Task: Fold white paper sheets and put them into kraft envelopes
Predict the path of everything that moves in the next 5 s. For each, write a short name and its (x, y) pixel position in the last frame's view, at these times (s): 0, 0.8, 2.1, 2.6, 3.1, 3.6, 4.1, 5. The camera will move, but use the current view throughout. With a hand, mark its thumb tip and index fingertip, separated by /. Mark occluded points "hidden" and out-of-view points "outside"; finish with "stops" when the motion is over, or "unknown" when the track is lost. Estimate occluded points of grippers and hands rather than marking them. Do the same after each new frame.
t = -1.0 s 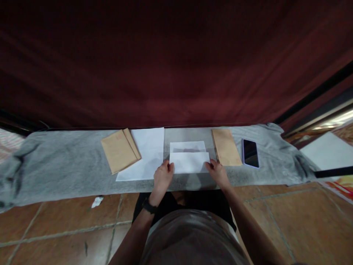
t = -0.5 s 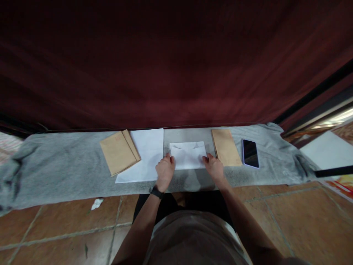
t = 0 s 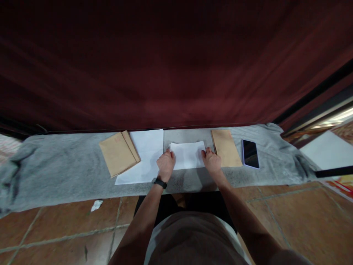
left hand: (171, 153)/(168, 154) (172, 154)/(169, 152) (189, 167)/(187, 156) (194, 157)/(191, 148) (181, 155)/(176, 146) (189, 165)/(186, 154) (187, 166)/(187, 155) (193, 156)/(190, 146)
right hand: (203, 152)/(207, 152) (192, 159)/(194, 150) (192, 154)/(193, 146) (196, 155)/(196, 146) (195, 154)/(196, 146) (195, 155)/(196, 146) (186, 161)/(185, 153) (197, 162)/(198, 152)

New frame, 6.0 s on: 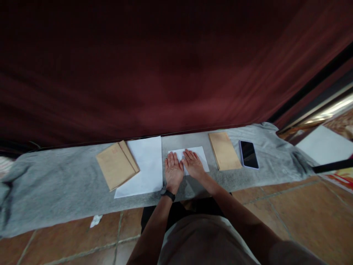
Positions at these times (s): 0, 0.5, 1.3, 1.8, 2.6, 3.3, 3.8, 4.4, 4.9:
folded white paper sheet: (188, 161) (188, 161) (188, 160) (188, 160) (188, 161) (188, 160) (188, 161) (184, 161) (191, 151)
left hand: (180, 163)/(174, 154) (182, 162)/(175, 153) (183, 164)/(177, 155) (191, 179)/(182, 167) (188, 166)/(187, 155) (183, 163)/(180, 154) (181, 164)/(176, 154) unknown
right hand: (184, 161)/(183, 153) (193, 158)/(196, 150) (191, 174)/(191, 163) (195, 173)/(196, 162) (189, 161)/(187, 154) (195, 157)/(196, 149) (191, 156)/(193, 148) (195, 157)/(197, 149) (200, 159)/(196, 149)

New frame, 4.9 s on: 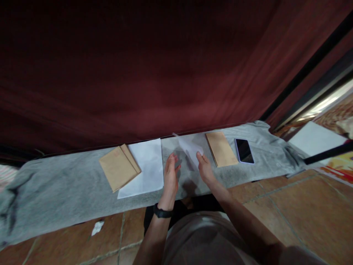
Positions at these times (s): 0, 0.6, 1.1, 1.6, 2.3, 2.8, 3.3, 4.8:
folded white paper sheet: (189, 149) (189, 161) stops
left hand: (172, 159)/(173, 155) (175, 171)/(168, 160) (193, 177)/(191, 166) (182, 176)/(177, 166) (177, 180)/(184, 171) (184, 163)/(183, 153) (179, 162)/(176, 153) (195, 183)/(191, 173)
right hand: (197, 157)/(193, 148) (198, 169)/(193, 174) (195, 172)/(192, 163) (197, 171)/(200, 160) (199, 171)/(202, 161) (184, 159)/(182, 153) (193, 158)/(195, 150) (187, 169)/(182, 163)

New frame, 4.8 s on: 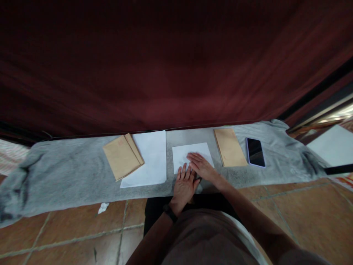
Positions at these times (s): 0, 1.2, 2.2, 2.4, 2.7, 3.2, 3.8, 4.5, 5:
right hand: (191, 165)/(187, 159) (196, 160)/(195, 150) (195, 152)/(197, 143) (195, 166)/(193, 156) (201, 168)/(202, 157) (204, 171)/(205, 160) (199, 176)/(199, 164) stops

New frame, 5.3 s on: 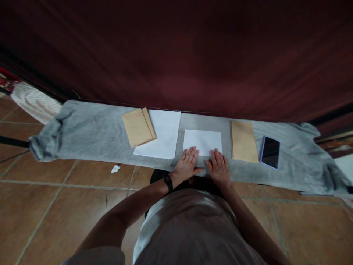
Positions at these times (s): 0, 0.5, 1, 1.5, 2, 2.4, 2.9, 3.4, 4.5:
left hand: (202, 170)/(198, 152) (192, 160)/(190, 147) (200, 150)/(200, 140) (201, 143)/(203, 132) (199, 140)/(199, 132) (196, 138)/(191, 130) (200, 151)/(197, 141) (195, 152)/(190, 141) (195, 153)/(191, 142)
right hand: (208, 163)/(212, 152) (210, 161)/(215, 150) (206, 153)/(209, 143) (205, 142)/(206, 135) (205, 140)/(207, 133) (209, 141)/(217, 134) (209, 141)/(217, 134) (212, 145)/(220, 138) (218, 152)/(219, 153)

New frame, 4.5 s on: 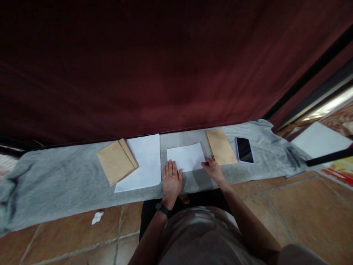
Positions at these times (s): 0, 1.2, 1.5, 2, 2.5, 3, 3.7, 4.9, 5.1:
folded white paper sheet: (186, 158) (194, 166) (187, 167) (186, 166) (186, 168) (186, 166) (190, 163) (189, 161) (190, 166)
left hand: (180, 171)/(174, 162) (180, 173)/(191, 168) (178, 176)/(187, 170) (192, 172)/(195, 163) (184, 157)/(182, 149) (171, 184)/(180, 176) (179, 166)/(178, 167) (172, 166)/(179, 163) (175, 182)/(184, 175)
right hand: (202, 164)/(203, 164) (207, 173)/(205, 162) (209, 180)/(197, 173) (206, 182)/(195, 175) (204, 182)/(196, 174) (204, 180)/(196, 174) (202, 148)/(204, 137) (205, 166)/(199, 163) (206, 179)/(196, 176)

